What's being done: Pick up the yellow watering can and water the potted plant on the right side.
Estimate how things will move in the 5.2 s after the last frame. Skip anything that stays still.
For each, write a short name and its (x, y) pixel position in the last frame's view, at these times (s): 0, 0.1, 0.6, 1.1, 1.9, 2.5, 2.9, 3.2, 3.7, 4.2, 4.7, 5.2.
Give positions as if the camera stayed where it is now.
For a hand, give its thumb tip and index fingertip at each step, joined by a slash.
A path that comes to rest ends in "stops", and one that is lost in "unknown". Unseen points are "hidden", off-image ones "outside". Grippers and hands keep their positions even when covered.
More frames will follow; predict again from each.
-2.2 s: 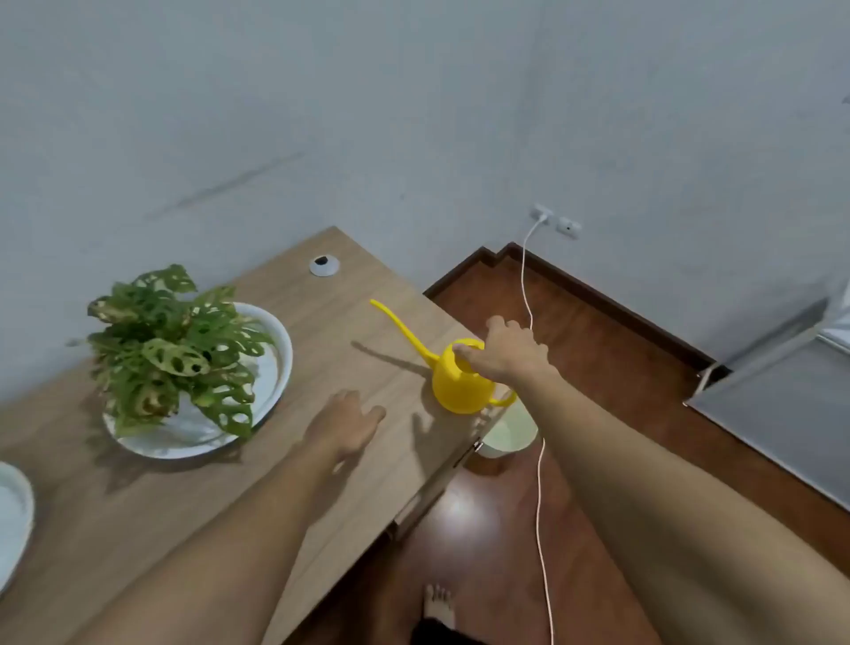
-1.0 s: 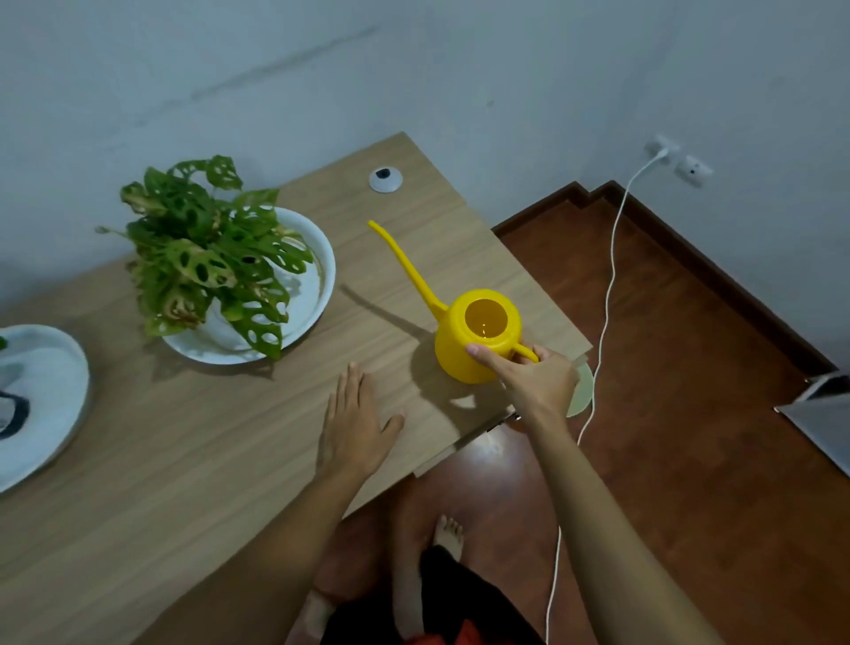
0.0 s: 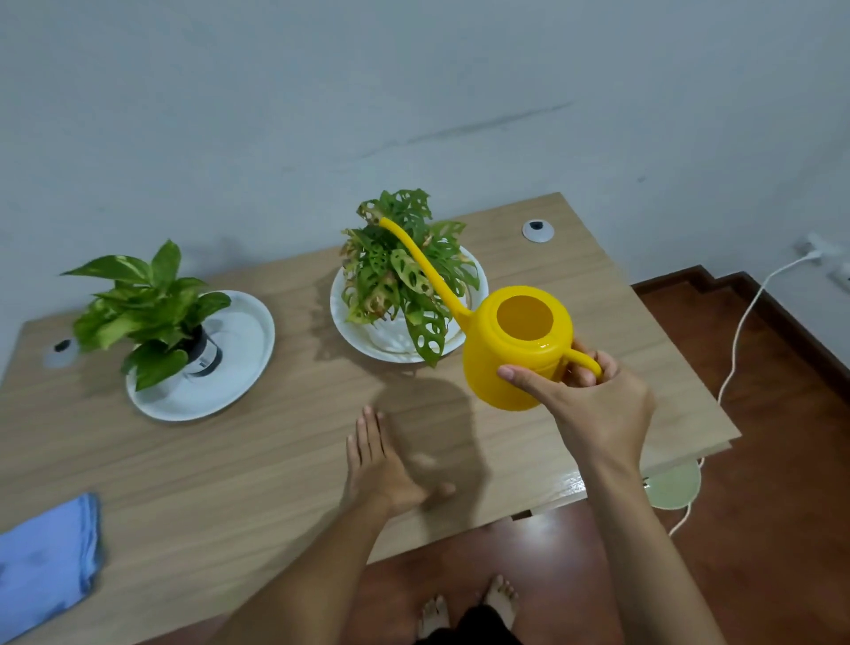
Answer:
yellow watering can: (515, 346) (510, 348) (507, 348) (520, 342) (539, 347) (526, 345) (509, 340) (506, 327) (501, 302) (502, 291) (523, 305) (543, 323)
right hand: (508, 370)/(555, 347) (498, 368)/(550, 343) (494, 363)/(554, 332) (506, 349)/(569, 324) (527, 349)/(588, 337) (512, 346)/(578, 333) (494, 340)/(557, 340) (490, 321)/(555, 323) (484, 292)/(549, 295) (488, 281)/(562, 298) (508, 289)/(581, 310) (530, 310)/(597, 313)

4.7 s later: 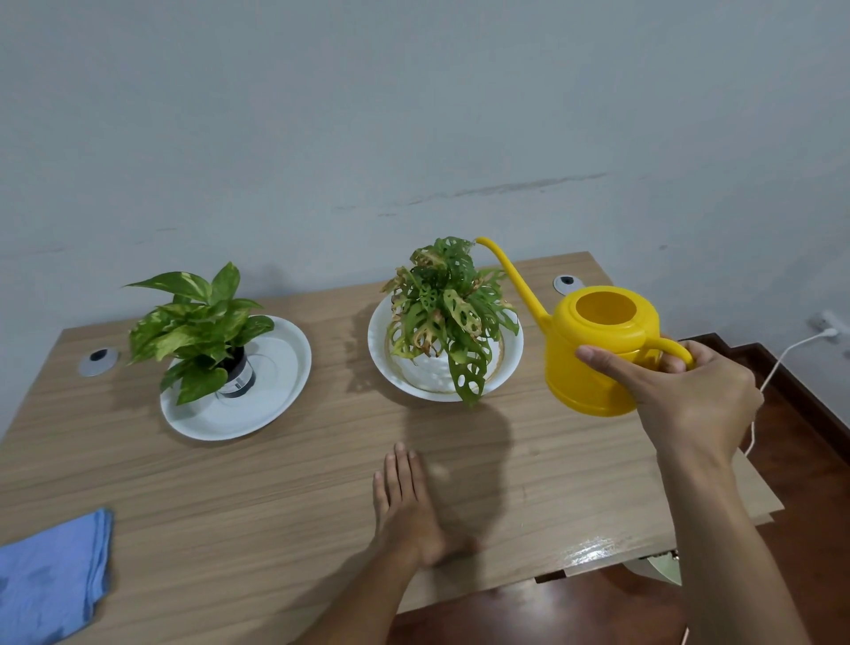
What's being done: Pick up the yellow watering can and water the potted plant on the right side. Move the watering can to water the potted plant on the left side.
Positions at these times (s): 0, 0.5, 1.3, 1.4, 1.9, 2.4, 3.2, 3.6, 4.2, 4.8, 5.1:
yellow watering can: (599, 348) (610, 369) (597, 397) (591, 400) (572, 397) (586, 394) (588, 396) (517, 384) (346, 380) (246, 395) (239, 396)
left hand: (490, 542)/(404, 449) (495, 539)/(404, 450) (496, 539)/(404, 450) (496, 539)/(403, 450) (494, 537)/(404, 449) (494, 537)/(403, 449) (484, 534)/(405, 447) (442, 523)/(387, 473) (322, 537)/(264, 497) (279, 524)/(207, 474) (279, 544)/(206, 474)
right hand: (584, 332)/(654, 358) (601, 355)/(659, 364) (585, 390)/(639, 394) (578, 392)/(632, 396) (560, 387)/(619, 383) (577, 388)/(635, 393) (581, 396)/(633, 391) (511, 387)/(559, 381) (320, 381)/(397, 343) (205, 392)/(310, 367) (194, 392)/(303, 366)

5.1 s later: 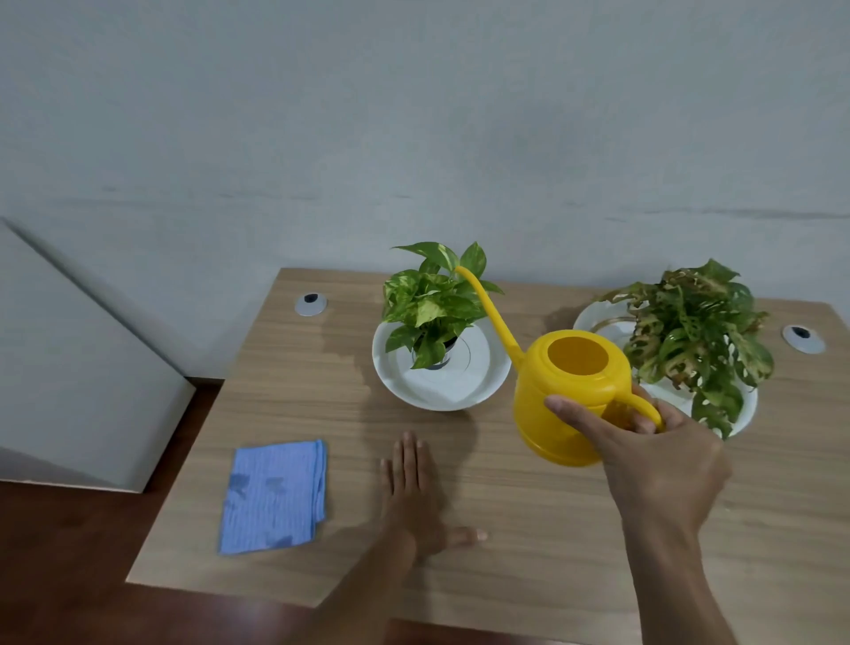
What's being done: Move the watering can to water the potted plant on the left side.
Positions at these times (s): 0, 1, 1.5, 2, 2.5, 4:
yellow watering can: (570, 395) (555, 411) (582, 411) (586, 386) (571, 367) (555, 401)
right hand: (560, 385)/(622, 379) (544, 407)/(612, 389) (573, 401)/(641, 393) (576, 374)/(644, 369) (558, 357)/(630, 351) (550, 404)/(600, 374)

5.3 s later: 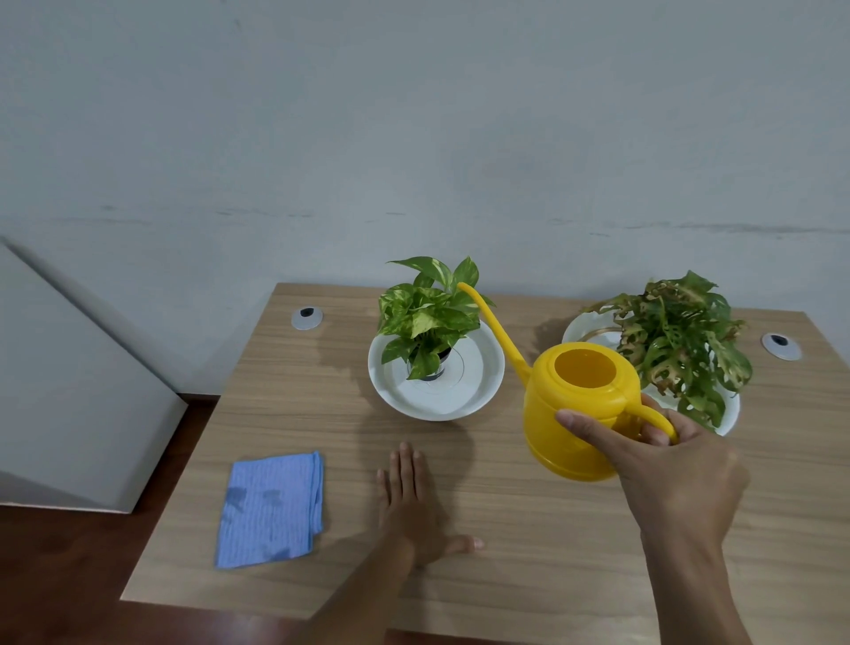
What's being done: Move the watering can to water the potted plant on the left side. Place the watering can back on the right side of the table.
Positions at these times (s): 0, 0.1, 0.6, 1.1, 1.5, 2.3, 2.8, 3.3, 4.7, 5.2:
yellow watering can: (579, 408) (574, 405) (557, 405) (553, 415) (547, 420) (550, 414) (562, 406) (561, 387) outside outside
left hand: (488, 541)/(412, 449) (489, 542)/(411, 450) (488, 543)/(411, 450) (488, 542)/(412, 450) (488, 542)/(411, 449) (487, 543)/(411, 449) (486, 542)/(411, 450) (485, 542)/(410, 451) outside/(825, 542) outside/(824, 547)
right hand: (569, 401)/(629, 389) (564, 399)/(626, 385) (546, 403)/(609, 380) (540, 417)/(599, 394) (533, 421)/(595, 391) (534, 413)/(595, 394) (548, 396)/(609, 384) (561, 397)/(607, 380) outside outside

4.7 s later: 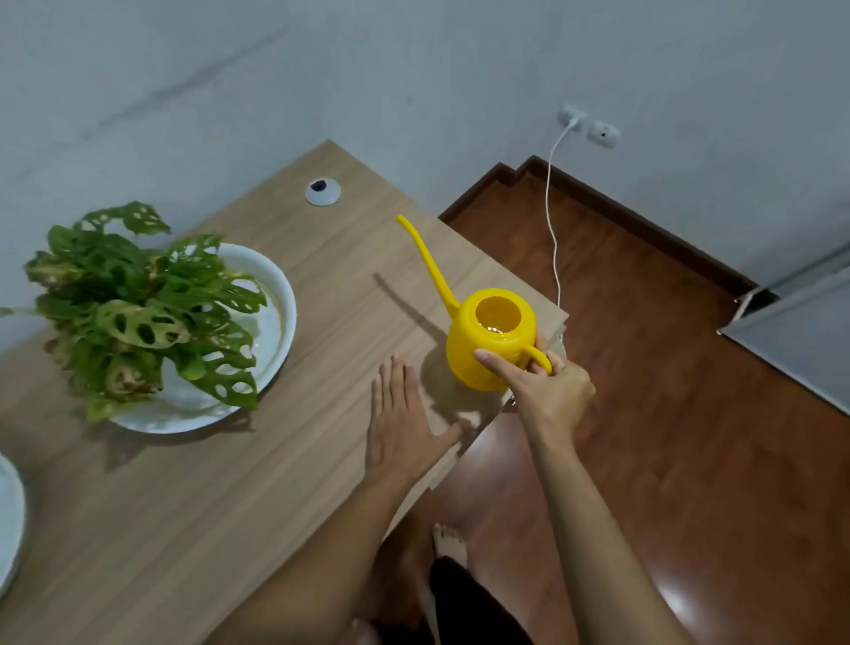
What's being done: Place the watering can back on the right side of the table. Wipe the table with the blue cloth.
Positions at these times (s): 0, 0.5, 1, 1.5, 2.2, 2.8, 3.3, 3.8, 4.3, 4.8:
yellow watering can: (489, 340) (487, 335) (489, 331) (509, 319) stops
folded blue cloth: outside outside outside outside outside outside outside outside (164, 582) (175, 576)
left hand: (470, 420)/(404, 363) (470, 415)/(410, 362) (462, 410)/(410, 361) (313, 501)/(280, 469) outside outside outside (69, 638)/(33, 611) (146, 563)/(121, 539) outside
right hand: (480, 352)/(511, 357) (483, 350)/(517, 368) (475, 347)/(535, 329) (316, 436)/(329, 424) outside outside outside/(96, 617) (225, 549)/(237, 501) (227, 542)/(239, 492) (104, 617)/(105, 559)

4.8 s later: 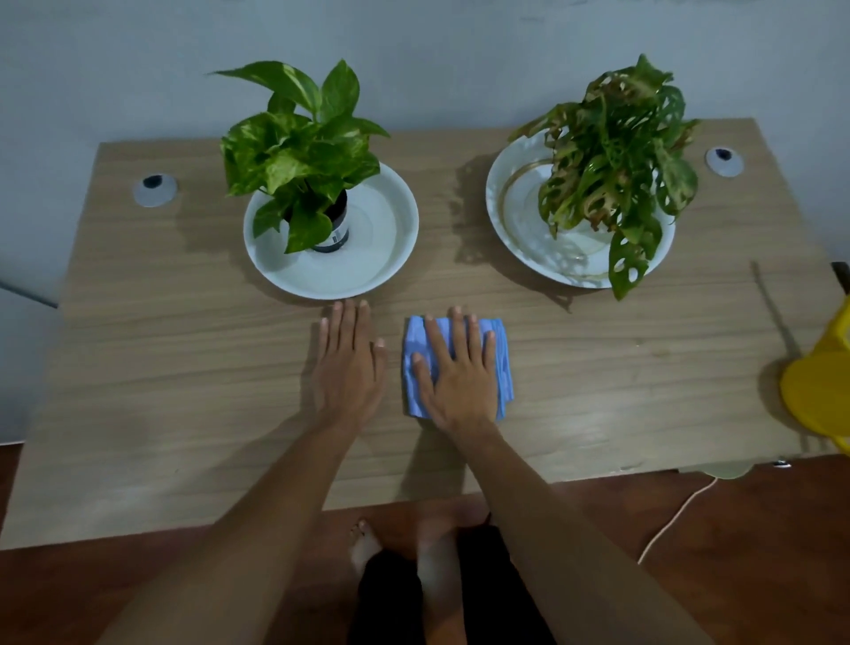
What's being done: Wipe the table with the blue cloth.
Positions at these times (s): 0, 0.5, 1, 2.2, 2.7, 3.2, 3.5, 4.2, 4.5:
folded blue cloth: (457, 367) (578, 410) (701, 379) (657, 322) (641, 421) (699, 307) (671, 426) (707, 302) (616, 379)
left hand: (371, 340)/(357, 307) (503, 323)/(483, 286) (529, 328)/(501, 288) (533, 330)/(504, 287) (531, 332)/(502, 290) (530, 331)/(502, 288) (529, 331)/(502, 290) (531, 330)/(504, 288) (523, 321)/(497, 288)
right hand: (421, 355)/(435, 318) (549, 389)/(572, 356) (677, 353)/(703, 332) (638, 296)/(662, 277) (610, 400)/(634, 368) (670, 289)/(691, 267) (639, 407)/(664, 373) (680, 283)/(699, 266) (588, 365)/(606, 330)

